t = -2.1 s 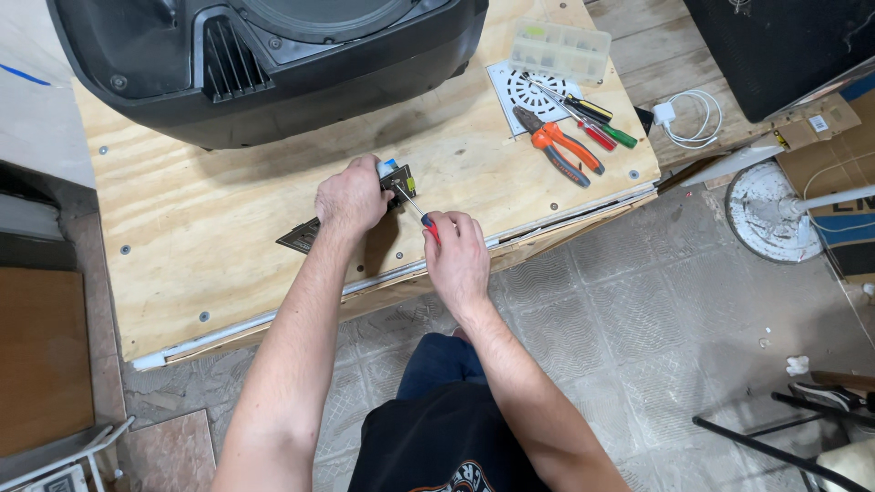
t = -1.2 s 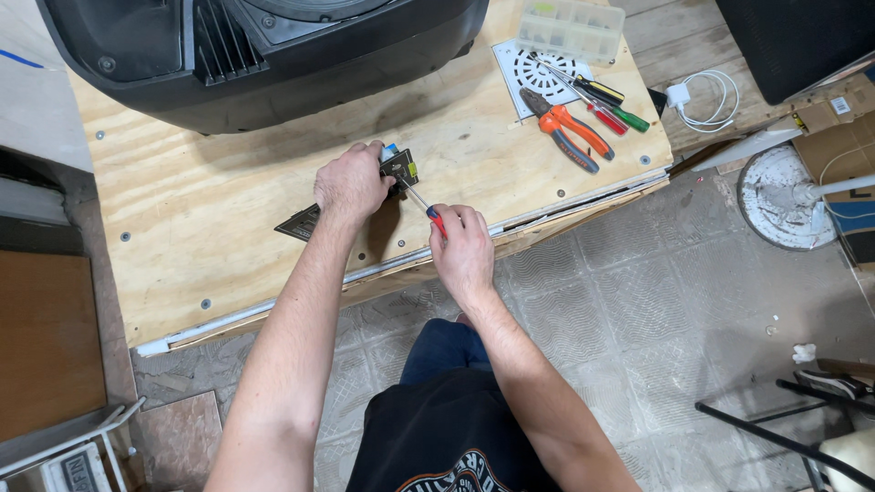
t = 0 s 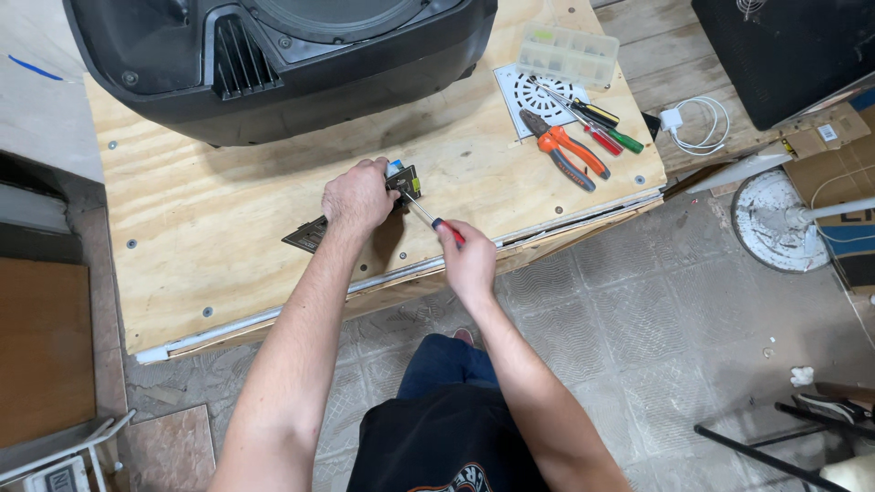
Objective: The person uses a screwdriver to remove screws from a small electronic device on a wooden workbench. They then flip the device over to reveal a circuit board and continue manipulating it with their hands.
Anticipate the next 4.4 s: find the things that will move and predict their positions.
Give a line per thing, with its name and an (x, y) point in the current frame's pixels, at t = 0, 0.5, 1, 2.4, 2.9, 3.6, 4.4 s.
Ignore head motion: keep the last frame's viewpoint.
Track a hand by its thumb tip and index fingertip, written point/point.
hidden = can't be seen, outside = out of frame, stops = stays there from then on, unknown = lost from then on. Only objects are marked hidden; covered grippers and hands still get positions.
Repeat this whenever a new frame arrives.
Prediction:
right hand: (438, 226)/(440, 224) (435, 228)/(435, 226) (437, 227)/(435, 230) (420, 238)/(428, 236) (430, 226)/(431, 228) stops

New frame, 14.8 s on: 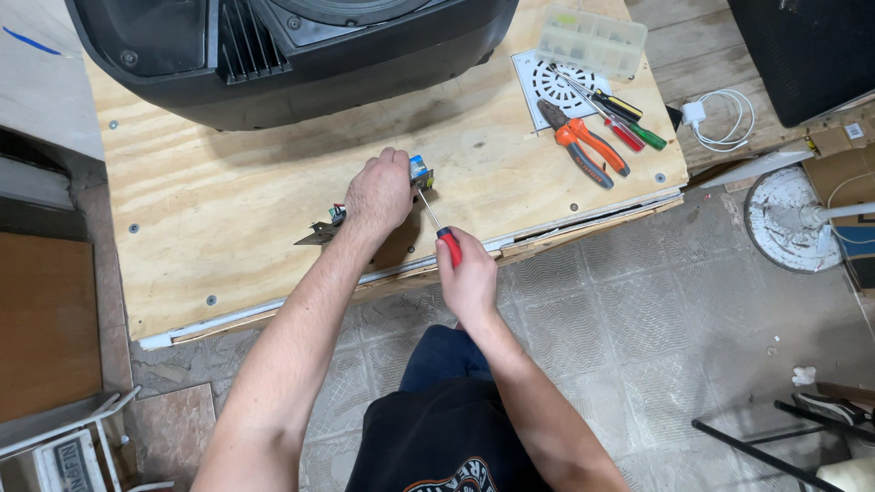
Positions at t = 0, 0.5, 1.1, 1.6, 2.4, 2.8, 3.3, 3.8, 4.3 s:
right hand: (440, 242)/(448, 230) (447, 238)/(454, 224) (445, 239)/(456, 227) (442, 233)/(444, 232) (442, 235)/(443, 232) (439, 232)/(449, 225) (441, 223)/(433, 229) (440, 229)/(427, 231) (438, 234)/(442, 220)

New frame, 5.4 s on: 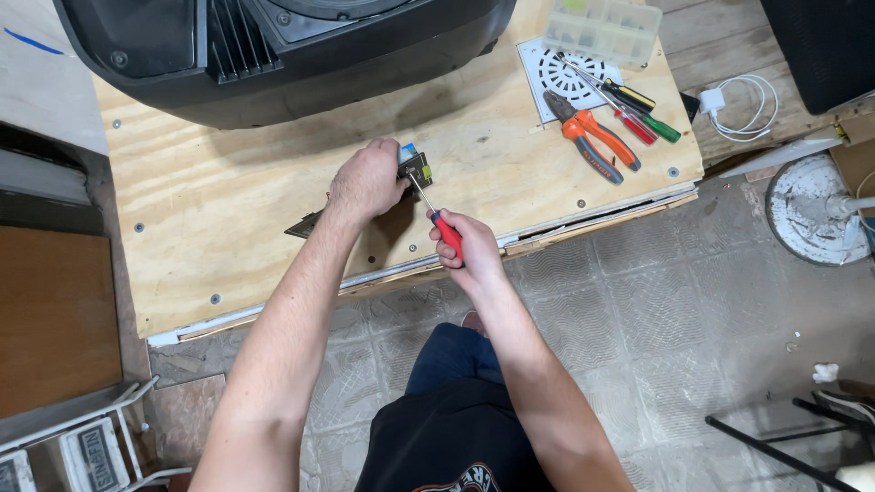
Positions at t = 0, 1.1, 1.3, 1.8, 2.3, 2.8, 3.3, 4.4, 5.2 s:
right hand: (442, 210)/(438, 219) (429, 221)/(435, 208) (429, 220)/(436, 207) (430, 221)/(438, 207) (430, 219)/(435, 213) (427, 221)/(434, 218) (438, 217)/(434, 227) (439, 214)/(431, 227) (437, 221)/(438, 227)

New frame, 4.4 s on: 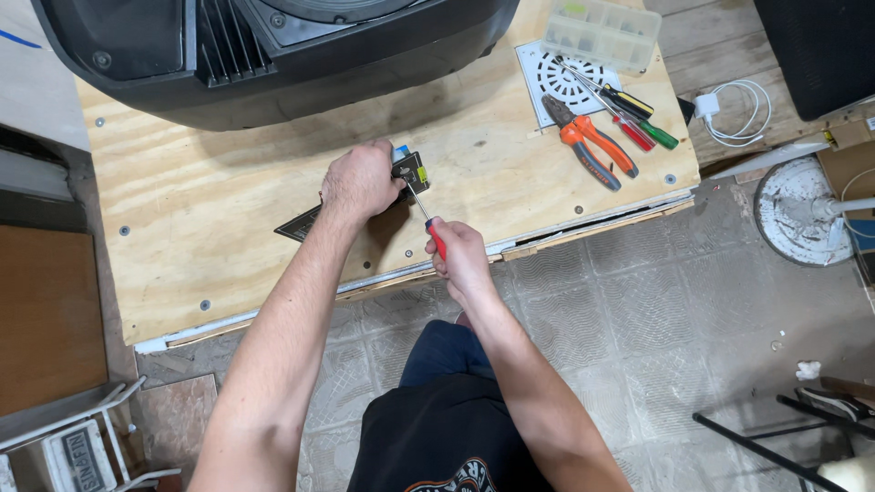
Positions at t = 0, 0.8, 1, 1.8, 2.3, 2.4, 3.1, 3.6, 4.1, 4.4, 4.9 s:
red and blue handled screwdriver: (429, 223) (435, 223) (437, 219) (435, 218) (436, 220) (435, 219) (435, 218) (439, 219) (434, 227) (484, 197) (455, 182)
black panel with circuit board: (357, 198) (356, 199) (357, 198) (356, 197) (356, 197) (356, 196) (358, 198) (358, 199) (359, 201) (364, 207) (374, 218)
left hand: (396, 183)/(385, 162) (398, 184)/(385, 162) (398, 186)/(385, 164) (397, 182)/(386, 164) (395, 181)/(386, 164) (397, 181)/(387, 164) (399, 184)/(387, 165) (401, 184)/(388, 165) (402, 187)/(391, 164) (405, 193)/(401, 162) (419, 226)/(413, 179)
right hand: (436, 219)/(428, 231) (433, 226)/(434, 231) (430, 227)/(444, 218) (426, 225)/(444, 217) (428, 227)/(440, 223) (426, 227)/(442, 219) (429, 219)/(432, 222) (431, 220)/(438, 220) (437, 217)/(429, 227) (468, 204)/(476, 198) (442, 191)/(450, 185)

